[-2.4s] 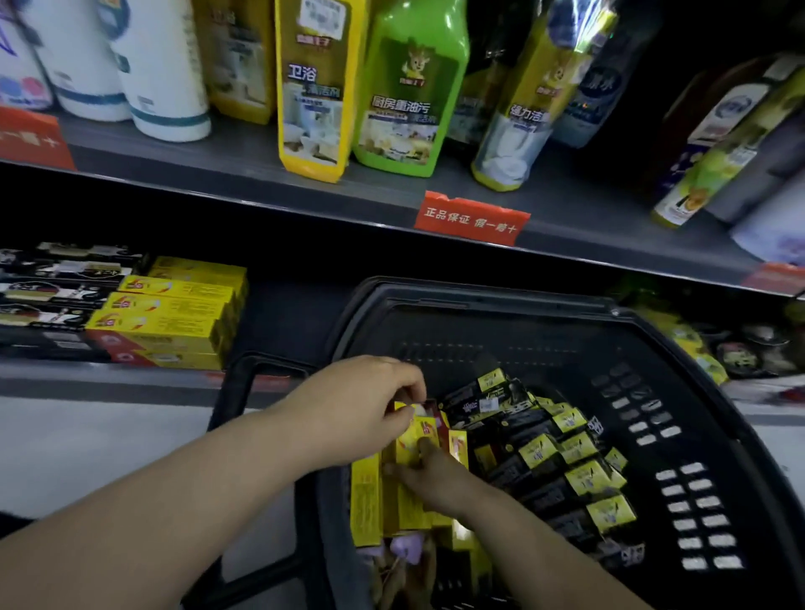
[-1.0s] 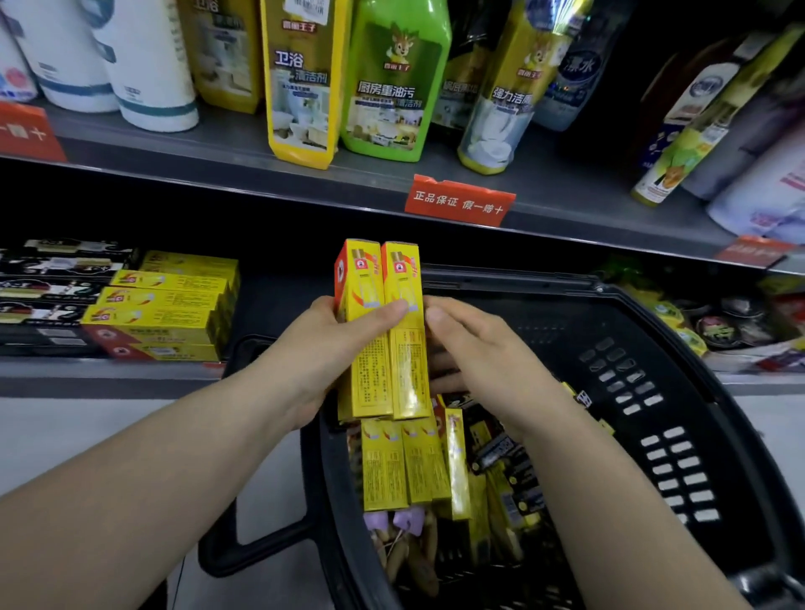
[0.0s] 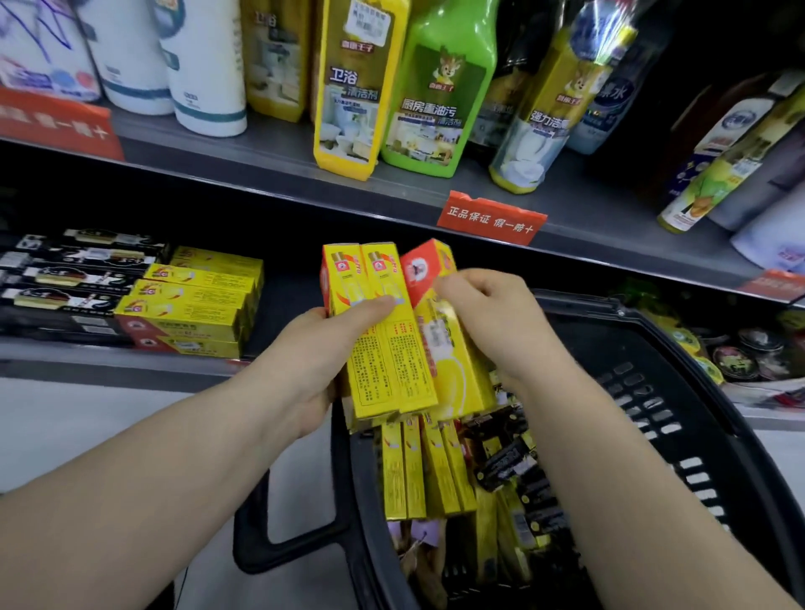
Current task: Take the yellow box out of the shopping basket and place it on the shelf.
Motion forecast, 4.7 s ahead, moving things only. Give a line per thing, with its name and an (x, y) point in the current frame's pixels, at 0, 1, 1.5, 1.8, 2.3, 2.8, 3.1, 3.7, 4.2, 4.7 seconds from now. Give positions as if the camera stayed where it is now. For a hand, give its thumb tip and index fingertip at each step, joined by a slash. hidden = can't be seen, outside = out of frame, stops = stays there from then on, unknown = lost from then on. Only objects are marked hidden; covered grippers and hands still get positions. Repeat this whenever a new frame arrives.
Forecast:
yellow shoe cream box with red end: (448, 330) (211, 237) (209, 259) (212, 254) hidden hidden hidden hidden hidden hidden
yellow shoe cream box with red end: (399, 327) (133, 307) (150, 302) (154, 298) (162, 269) (225, 234) (208, 254) stops
yellow shoe cream box with red end: (356, 332) (100, 326) (124, 319) (130, 316) (138, 290) (153, 311) (158, 306) (172, 247) (210, 235) (210, 235)
left hand: (393, 298)/(389, 309) (102, 288)/(105, 313) (122, 289)/(121, 314) (128, 285)/(132, 308) (137, 260)/(146, 272) (137, 271)/(137, 306) (146, 271)/(152, 301) (181, 257)/(166, 265) (224, 336)/(208, 305) (230, 321)/(214, 292)
right hand: (431, 280)/(424, 308) (219, 240)/(222, 226) (232, 278)/(241, 256) (242, 296)/(244, 297) (135, 293)/(157, 268) (230, 235)/(236, 221) (218, 258)/(220, 243) (186, 260)/(198, 243) (236, 244)/(230, 230) (248, 255)/(237, 226)

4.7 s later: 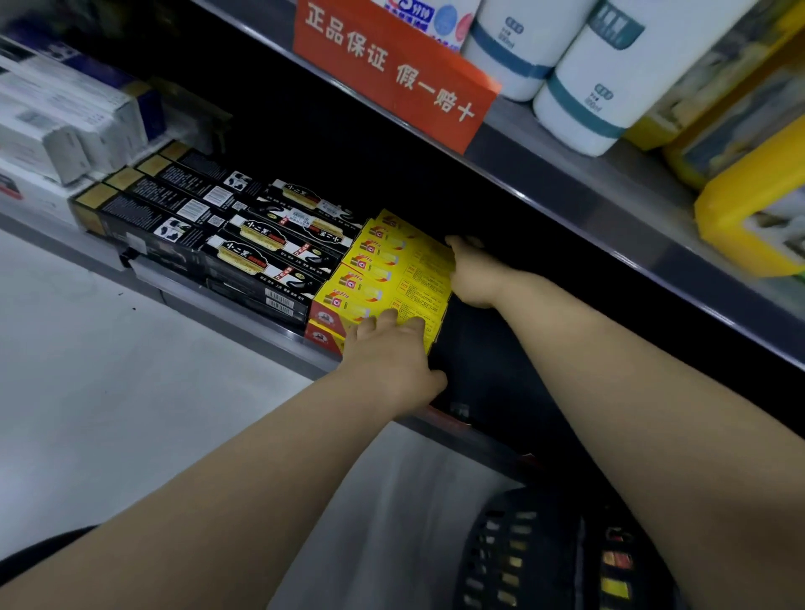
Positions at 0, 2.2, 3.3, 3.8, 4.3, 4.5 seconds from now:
yellow shoe cream box with red end: hidden outside (748, 573) (731, 576) (702, 540) (681, 517)
yellow shoe cream box with red end: hidden hidden outside (799, 556) (743, 517) (717, 495)
left hand: (443, 369)/(421, 316) outside (779, 514)/(746, 509) outside/(795, 499) (779, 435)/(769, 475) (742, 402)/(760, 462)
right hand: (453, 272)/(446, 231) outside outside (757, 566)/(710, 565) (699, 604)/(678, 592) outside

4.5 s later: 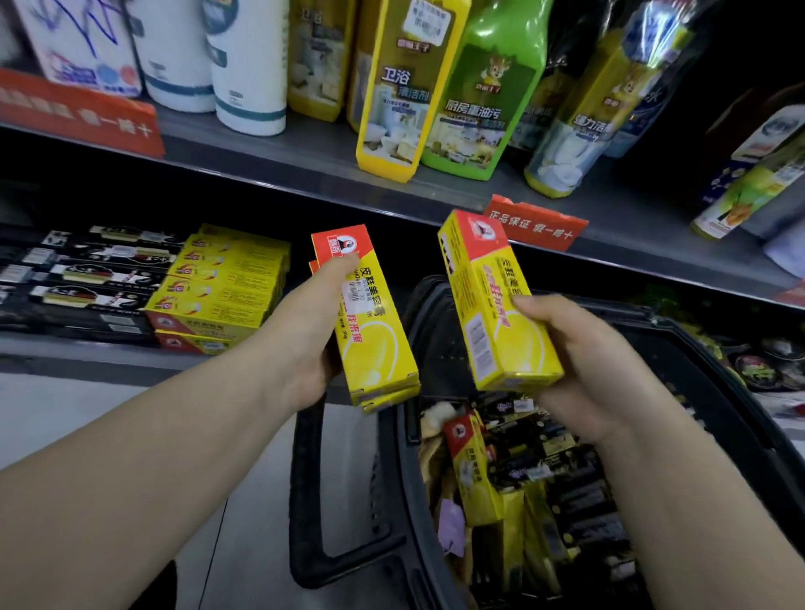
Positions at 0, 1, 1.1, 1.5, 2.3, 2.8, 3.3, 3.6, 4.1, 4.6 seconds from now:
yellow shoe cream box with red end: (356, 335) hidden hidden hidden hidden (110, 320) (137, 312) (102, 284) (192, 220) (202, 247)
yellow shoe cream box with red end: (365, 312) (81, 349) (77, 340) (64, 319) (90, 298) (207, 237) (203, 271) hidden hidden hidden
yellow shoe cream box with red end: (498, 302) (200, 266) (189, 268) (192, 298) stops
left hand: (365, 254)/(383, 284) (15, 302)/(75, 319) (20, 296)/(70, 312) (9, 277)/(61, 286) (42, 253)/(116, 257) (99, 299)/(119, 299) (115, 290)/(150, 288) (103, 266)/(133, 274) (200, 298)/(197, 269) (225, 315)/(209, 280)
right hand: (516, 307)/(476, 308) (227, 296)/(237, 260) (220, 294)/(223, 253) (225, 322)/(218, 279) (75, 314)/(102, 283) (204, 242)/(222, 228) (210, 316)/(227, 264) (126, 287)/(146, 271) (239, 236)/(231, 209) (239, 267)/(255, 241)

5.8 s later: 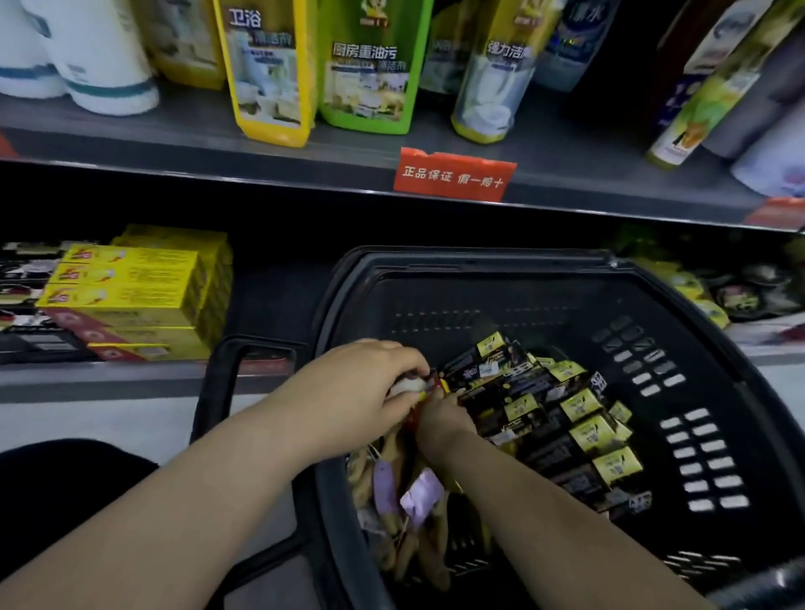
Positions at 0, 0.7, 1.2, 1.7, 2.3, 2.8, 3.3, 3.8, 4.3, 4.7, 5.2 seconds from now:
yellow shoe cream box with red end: hidden (419, 345) (419, 353) (419, 360) (430, 367) (422, 358) (425, 359) (420, 359) stops
yellow shoe cream box with red end: hidden hidden hidden hidden (469, 398) (455, 381) (456, 383) (449, 381) stops
left hand: (426, 382)/(441, 360) (440, 359)/(419, 320) (440, 354)/(424, 330) (438, 360)/(431, 339) (476, 372)/(440, 340) (464, 377)/(424, 334) (463, 381)/(429, 335) (451, 383)/(419, 335) stops
right hand: (423, 418)/(440, 383) (453, 431)/(461, 413) (405, 473)/(423, 435) (447, 406)/(445, 379) (466, 307)/(462, 334) (479, 475)/(468, 444) (478, 478)/(447, 436) (485, 452)/(461, 407) (502, 436)/(477, 399) (490, 455)/(476, 417) (532, 446)/(490, 397)

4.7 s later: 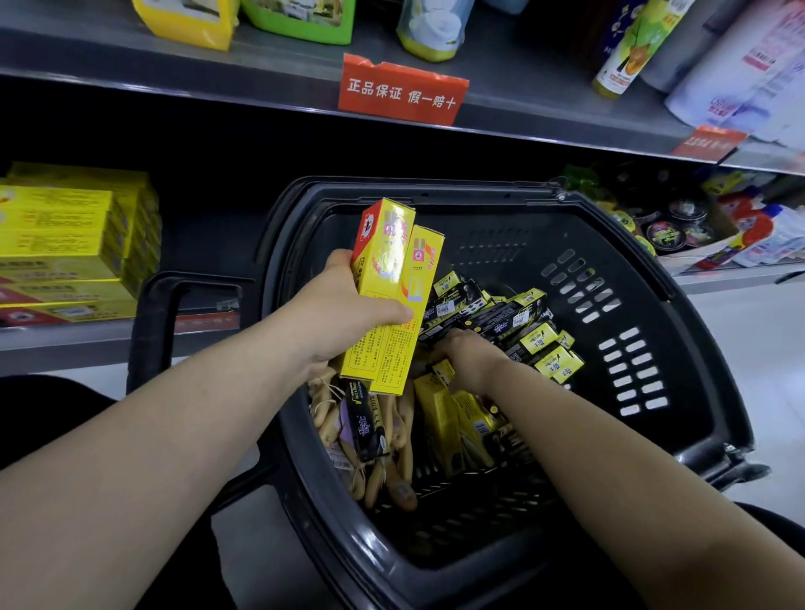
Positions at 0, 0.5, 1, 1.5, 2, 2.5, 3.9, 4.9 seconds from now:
yellow shoe cream box with red end: (375, 288) (374, 288) (373, 283) (370, 278) (323, 262) (136, 251) outside outside
yellow shoe cream box with red end: (409, 309) (407, 309) (401, 301) (403, 296) (374, 264) (215, 240) outside outside
yellow shoe cream box with red end: hidden hidden hidden (423, 334) (431, 272) (276, 244) (30, 184) hidden
left hand: (409, 311)/(375, 266) (408, 311)/(375, 267) (404, 303)/(368, 256) (407, 292)/(371, 254) (372, 256)/(355, 225) (186, 245)/(196, 208) outside outside
right hand: (450, 386)/(436, 354) (488, 374)/(448, 334) (408, 354)/(389, 323) (414, 324)/(413, 309) (387, 154)/(380, 217) (173, 91)/(196, 177) (48, 185)/(48, 165) outside

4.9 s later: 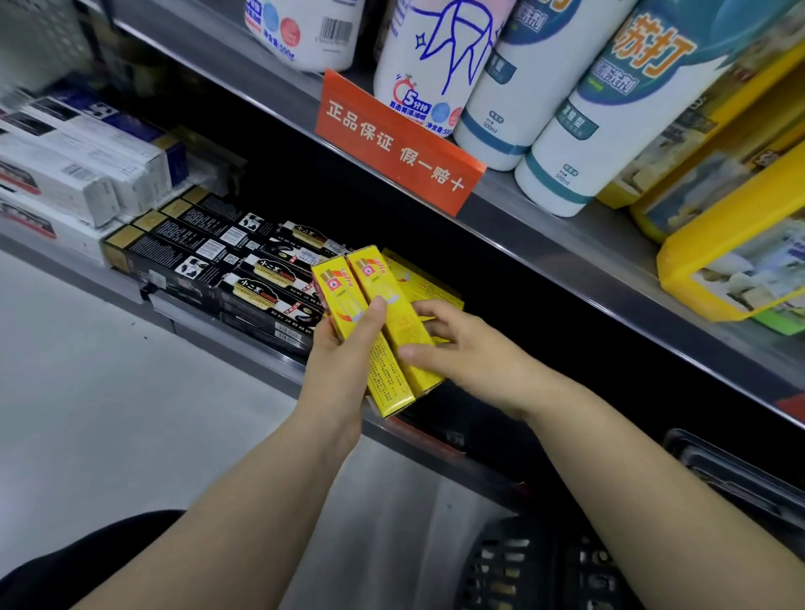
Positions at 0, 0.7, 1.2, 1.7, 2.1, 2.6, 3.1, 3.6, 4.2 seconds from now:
yellow shoe cream box with red end: (362, 336) (368, 338) (382, 311) (449, 249) (418, 250) (425, 252) stops
yellow shoe cream box with red end: (395, 319) (410, 264) (418, 265) stops
left hand: (380, 303)/(374, 301) (358, 311)/(363, 316) (381, 296)/(368, 305) (407, 363)/(398, 314) (412, 366)/(405, 322) (409, 368)/(401, 319) (505, 369)/(509, 334) outside outside
right hand: (396, 349)/(395, 314) (434, 280)/(427, 259) (390, 351)/(394, 312) (466, 258)/(479, 247) (437, 269)/(442, 252) (441, 267)/(454, 248) (521, 360)/(501, 342) outside outside

